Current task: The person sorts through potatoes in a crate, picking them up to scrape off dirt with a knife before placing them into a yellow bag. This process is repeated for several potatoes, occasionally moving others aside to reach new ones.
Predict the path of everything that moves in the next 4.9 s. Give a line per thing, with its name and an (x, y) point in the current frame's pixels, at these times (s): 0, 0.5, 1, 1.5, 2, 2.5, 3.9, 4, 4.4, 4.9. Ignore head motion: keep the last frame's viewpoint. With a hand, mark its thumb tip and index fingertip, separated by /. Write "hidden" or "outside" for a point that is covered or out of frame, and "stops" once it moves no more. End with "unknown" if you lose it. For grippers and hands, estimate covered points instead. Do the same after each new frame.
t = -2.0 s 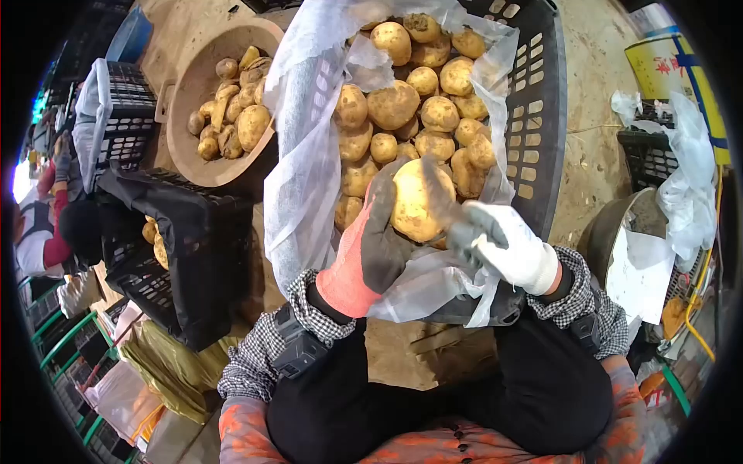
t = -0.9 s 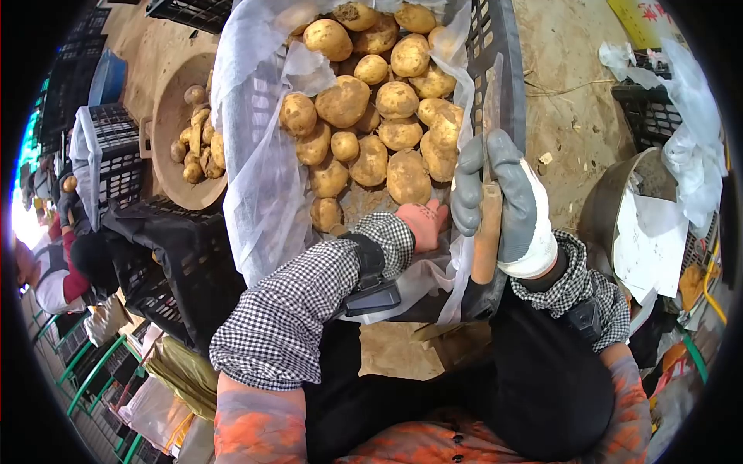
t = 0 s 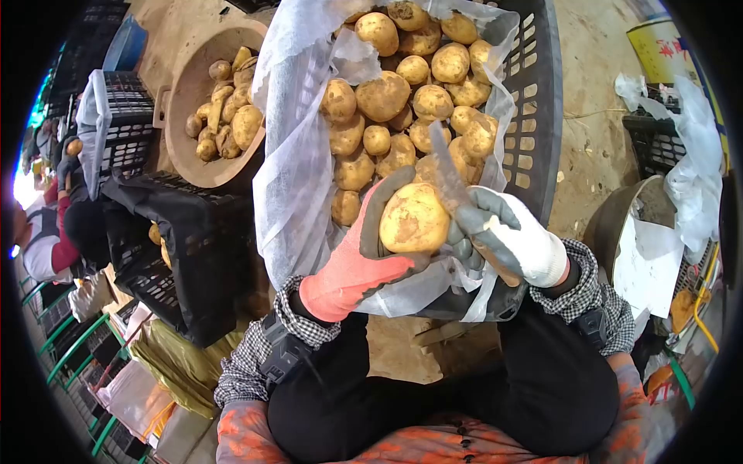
wooden-handled knife: (467, 211) (441, 236) (475, 205) (464, 208) (507, 190) (521, 188) (463, 213) (459, 219) (454, 217) (448, 227)
round yellow potato: (414, 219) (408, 212) (418, 221) (407, 217) (156, 258) hidden hidden hidden hidden hidden
mud-caked potato: (346, 208) (346, 208) (346, 208) (346, 208) (346, 208) hidden (419, 215) (418, 220) (421, 206) (417, 204)
left hand: (416, 270)/(410, 176) (407, 239)/(399, 176) (420, 231)/(418, 183) (367, 204)/(400, 174) (140, 277)/(150, 232) (391, 227)/(403, 208) (422, 253)/(416, 173) (417, 254)/(418, 180) (420, 239)/(407, 160) (426, 246)/(415, 159)
right hand: (464, 216)/(457, 233) (464, 253)/(439, 236) (472, 213)/(453, 229) (468, 217)/(459, 227) (513, 172)/(489, 198) (529, 164)/(502, 183) (463, 225)/(445, 225) (459, 238)/(443, 227) (462, 234)/(447, 232) (458, 246)/(465, 243)

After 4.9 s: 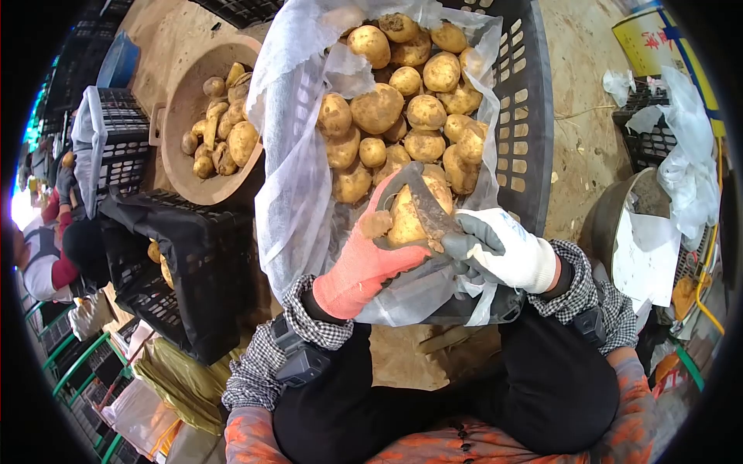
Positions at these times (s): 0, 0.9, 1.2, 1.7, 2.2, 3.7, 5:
wooden-handled knife: (448, 234) (468, 209) (457, 223) (461, 221) (447, 245) (473, 215) (517, 192)
left hand: (428, 254)/(413, 170) (425, 219)/(410, 164) (428, 258)/(411, 161) (431, 262)/(415, 168) (431, 254)/(411, 170) (429, 256)/(411, 178) (143, 273)/(153, 236)
right hand: (459, 252)/(465, 248) (465, 215)/(462, 227) (467, 232)/(459, 236) (458, 226)/(458, 247) (463, 261)/(444, 226) (472, 234)/(450, 222) (525, 167)/(502, 191)

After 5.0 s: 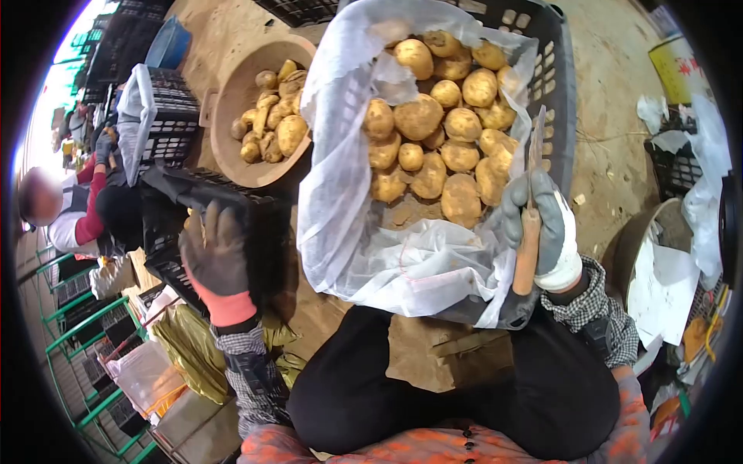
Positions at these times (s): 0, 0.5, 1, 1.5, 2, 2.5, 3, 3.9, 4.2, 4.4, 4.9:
wooden-handled knife: (532, 203) (544, 201) (542, 199) (546, 201) (529, 218) (514, 178) (521, 236) (504, 219) (479, 224) (476, 225) (468, 225)
small round potato: (410, 157) hidden hidden hidden (259, 400) outside hidden hidden hidden hidden hidden
small yellow potato: (446, 94) (446, 94) (450, 93) (454, 92) (239, 350) outside hidden hidden hidden hidden hidden
round dirt-spotted potato: (377, 119) (377, 119) (377, 119) hidden hidden hidden hidden (433, 191) (427, 217) stops
left hand: (185, 236)/(199, 206) (408, 176)/(421, 161) (458, 110)/(451, 88) (453, 104)/(453, 82) (237, 386)/(237, 322) outside (176, 371)/(158, 347) (395, 171)/(437, 164) (399, 206)/(431, 185) (412, 216)/(425, 184) (447, 257)/(419, 175)
right hand: (540, 181)/(519, 201) (561, 177)/(533, 196) (555, 178)/(529, 196) (552, 185)/(531, 202) (541, 163)/(526, 169) (514, 140)/(501, 146) (533, 187)/(513, 196) (508, 215)/(490, 224) (484, 228)/(467, 232) (474, 236)/(460, 225) (474, 243)/(460, 220)

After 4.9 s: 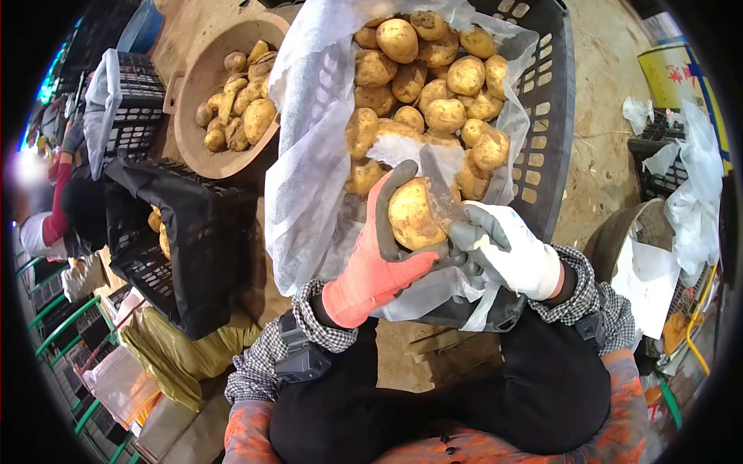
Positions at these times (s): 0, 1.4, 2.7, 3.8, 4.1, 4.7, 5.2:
wooden-handled knife: (459, 223) (457, 214) (456, 220) (551, 190) (561, 187) (514, 197) (461, 228)
round dirt-spotted potato: (418, 215) (420, 213) (400, 215) (150, 250) hidden hidden hidden
mud-streaked yellow potato: (446, 115) (446, 115) (446, 115) (446, 115) (446, 115) (448, 185) (421, 214)
left hand: (437, 259)/(405, 165) (435, 258)/(413, 170) (426, 243)/(386, 176) (149, 242)/(170, 200) (426, 140)/(419, 98) (456, 231)/(443, 147) (435, 252)/(424, 175)
right hand: (466, 244)/(448, 216) (465, 226)/(451, 229) (463, 227)/(454, 234) (565, 151)/(543, 177) (577, 153)/(552, 176) (519, 207)/(493, 199) (469, 242)/(458, 234)

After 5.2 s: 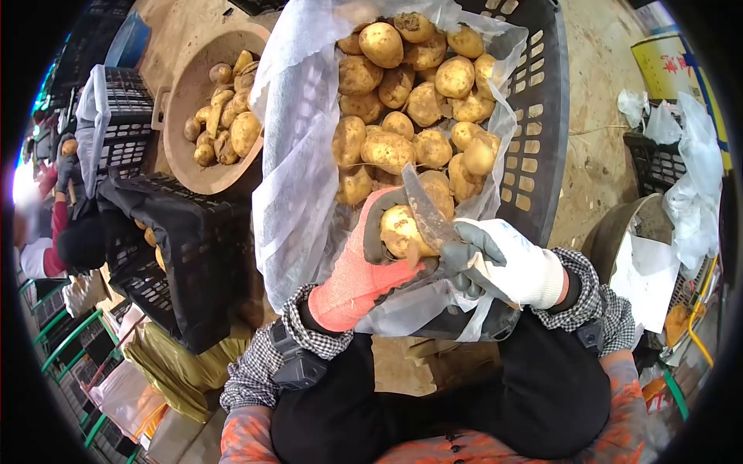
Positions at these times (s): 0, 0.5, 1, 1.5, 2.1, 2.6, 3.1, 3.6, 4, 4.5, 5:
wooden-handled knife: (450, 244) (465, 225) (465, 225) (471, 218) (472, 217) (452, 238) (477, 214) (478, 217) (455, 239) (481, 218) (462, 228)
mud-streaked yellow potato: (409, 231) (419, 229) (418, 231) (420, 221) (417, 217) (413, 215) (416, 217) (423, 214) (420, 218) (420, 213) (388, 216)
left hand: (424, 271)/(411, 191) (418, 261)/(416, 192) (415, 259)/(416, 192) (434, 267)/(408, 169) (437, 265)/(409, 170) (431, 263)/(406, 175) (434, 250)/(405, 178) (431, 255)/(415, 177) (431, 260)/(412, 179) (425, 247)/(403, 175) (357, 214)/(381, 182)
right hand: (459, 258)/(449, 249) (465, 234)/(458, 248) (469, 241)/(451, 237) (476, 235)/(459, 235) (471, 233)/(465, 235) (468, 256)/(455, 247) (473, 220)/(451, 227) (479, 218)/(462, 238) (464, 256)/(455, 244) (485, 229)/(462, 227) (466, 249)/(458, 248)

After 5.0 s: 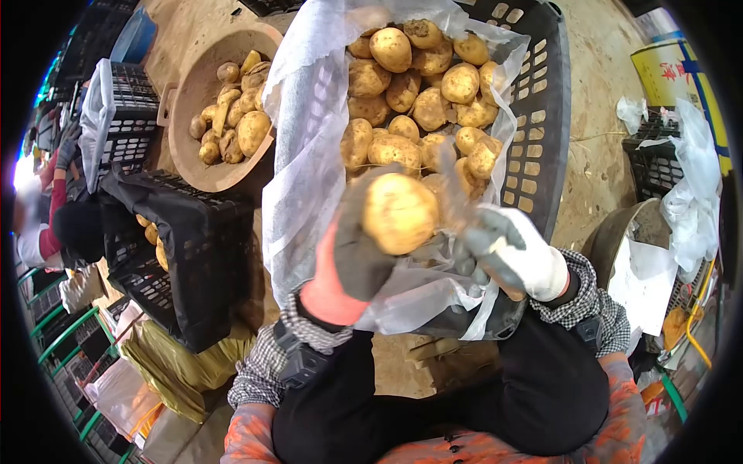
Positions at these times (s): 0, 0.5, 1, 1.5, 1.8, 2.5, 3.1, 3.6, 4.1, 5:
wooden-handled knife: (470, 226) (533, 203) (536, 205) (462, 234) (451, 237) (446, 250) (463, 228) (461, 236) (462, 231) (505, 214)
large dirty potato: (394, 152) (394, 152) (445, 196) (418, 230) (407, 231) (414, 236) (414, 239) (413, 250) (406, 229) (427, 238)
left hand: (371, 209)/(392, 181) (268, 191)/(267, 128) (444, 211)/(447, 165) (420, 272)/(409, 187) (415, 267)/(402, 186) (415, 261)/(403, 198) (421, 259)/(415, 194) (415, 265)/(413, 205) (368, 207)/(404, 185) (410, 226)/(436, 210)
right hand: (475, 245)/(466, 246) (545, 173)/(515, 198) (545, 188)/(518, 204) (467, 244)/(459, 248) (460, 262)/(442, 239) (456, 267)/(442, 242) (470, 237)/(460, 247) (463, 253)/(460, 261) (459, 242)/(457, 252) (518, 186)/(487, 228)

